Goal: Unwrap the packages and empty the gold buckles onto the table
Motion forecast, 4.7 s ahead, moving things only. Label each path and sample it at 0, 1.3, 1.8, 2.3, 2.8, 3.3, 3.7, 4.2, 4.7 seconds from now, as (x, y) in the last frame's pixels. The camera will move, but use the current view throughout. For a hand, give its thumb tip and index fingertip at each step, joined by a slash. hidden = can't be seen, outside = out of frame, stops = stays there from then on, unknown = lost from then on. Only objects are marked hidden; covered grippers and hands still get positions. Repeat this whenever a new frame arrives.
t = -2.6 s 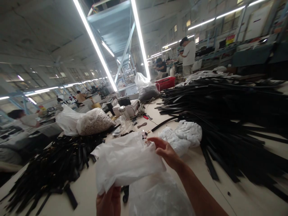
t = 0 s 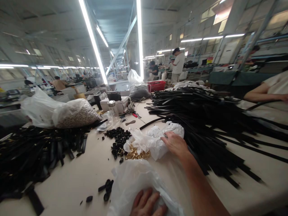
white paper wrapper: (140, 182) hidden hidden (139, 172) stops
white paper buckle package: (151, 142) hidden hidden (136, 142) (132, 136) (138, 136) (145, 131) (148, 136) (141, 138)

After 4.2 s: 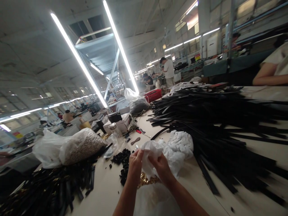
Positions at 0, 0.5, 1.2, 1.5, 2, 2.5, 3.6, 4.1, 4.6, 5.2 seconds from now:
white paper buckle package: (151, 156) (145, 160) (146, 154) (146, 147) (142, 143) (155, 154) outside outside outside (156, 203)
white paper buckle package: (173, 160) (173, 160) (173, 160) (173, 160) (173, 160) (173, 160) (173, 160) (173, 160) (173, 160) (162, 160)
left hand: (144, 148)/(147, 153) (133, 145)/(131, 144) (143, 139)/(144, 143) (138, 132)/(138, 135) (128, 124)/(130, 126) (151, 170)/(151, 164) outside outside outside (157, 190)/(163, 188)
right hand: (150, 154)/(149, 151) (153, 151)/(153, 151) (148, 157)/(150, 157) (155, 156)/(154, 158) (158, 154)/(154, 147) (156, 149)/(160, 157) outside outside (147, 198)/(139, 199) (170, 160)/(168, 152)

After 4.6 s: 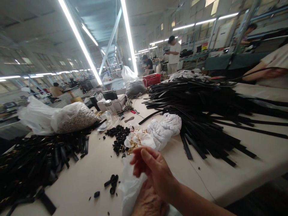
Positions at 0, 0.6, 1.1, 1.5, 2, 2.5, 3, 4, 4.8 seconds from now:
white paper buckle package: (135, 186) (148, 157) stops
white paper buckle package: (158, 134) (153, 136) (154, 139) (153, 140) (150, 141) (144, 130) (146, 140) (147, 137) (155, 139)
left hand: (168, 204)/(172, 184) (148, 153)/(153, 151) (150, 140)/(147, 145) (150, 139)/(154, 135) (146, 136)/(146, 138) (141, 123)/(140, 128) (142, 127)/(142, 128) (141, 129)/(143, 129) (147, 132)/(149, 130)
right hand: (141, 154)/(133, 157) (162, 133)/(160, 128) (165, 133)/(165, 126) (161, 133)/(161, 126) (161, 132)/(160, 126) (152, 134)/(152, 125) (154, 131)/(151, 130) (160, 131)/(158, 128) (161, 130)/(154, 131)

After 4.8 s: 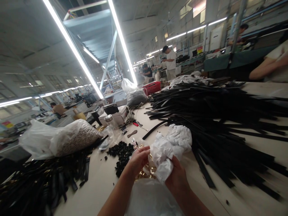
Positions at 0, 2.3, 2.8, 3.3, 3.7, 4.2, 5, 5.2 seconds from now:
white paper buckle package: (162, 157) (192, 169) outside outside outside outside outside outside
left hand: (152, 152)/(154, 148) outside/(138, 200) outside unknown

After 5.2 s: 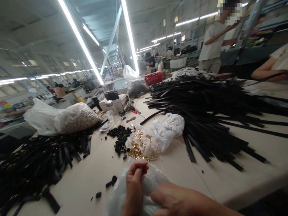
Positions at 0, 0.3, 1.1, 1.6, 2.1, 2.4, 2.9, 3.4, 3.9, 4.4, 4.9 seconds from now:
white paper buckle package: (161, 134) (160, 134) (154, 144) (139, 149) (138, 152) (138, 150) (141, 150) (137, 150) (142, 151) (144, 150) (146, 155)
left hand: (144, 167)/(146, 165) (149, 172)/(151, 170) (158, 170)/(157, 166) (139, 150)/(143, 146) (144, 158)/(142, 149) (145, 158)/(141, 148) (144, 152)/(141, 146) (141, 153)/(145, 152) (138, 154)/(142, 149) (135, 153)/(139, 145) (134, 155)/(138, 149)
right hand: (152, 207)/(154, 207) (165, 141)/(167, 136) (159, 140)/(159, 139) (150, 158)/(146, 158) (148, 161)/(141, 148) (146, 154)/(143, 150) (146, 154)/(145, 150) (145, 154)/(144, 157) (150, 144)/(151, 150) (151, 149)/(142, 137) (151, 144)/(138, 140)

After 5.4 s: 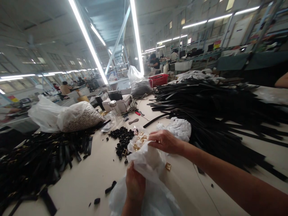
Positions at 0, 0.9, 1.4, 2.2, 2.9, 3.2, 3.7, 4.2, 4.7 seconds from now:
white paper buckle package: (147, 160) (153, 126) (146, 121) (146, 128) (144, 131) (153, 143) (164, 187) outside outside
left hand: (133, 159)/(138, 154) (126, 157)/(133, 151) (127, 157)/(134, 151) (128, 157)/(135, 151) (130, 156)/(135, 150) (123, 159)/(137, 153) (114, 157)/(123, 151) (113, 159)/(121, 153) outside/(58, 210)
right hand: (148, 143)/(153, 148) (151, 107)/(157, 114) (151, 100)/(158, 108) (149, 105)/(157, 114) (162, 109)/(157, 115) (173, 125)/(168, 127) (186, 154)/(182, 157) outside (169, 210)/(162, 204)

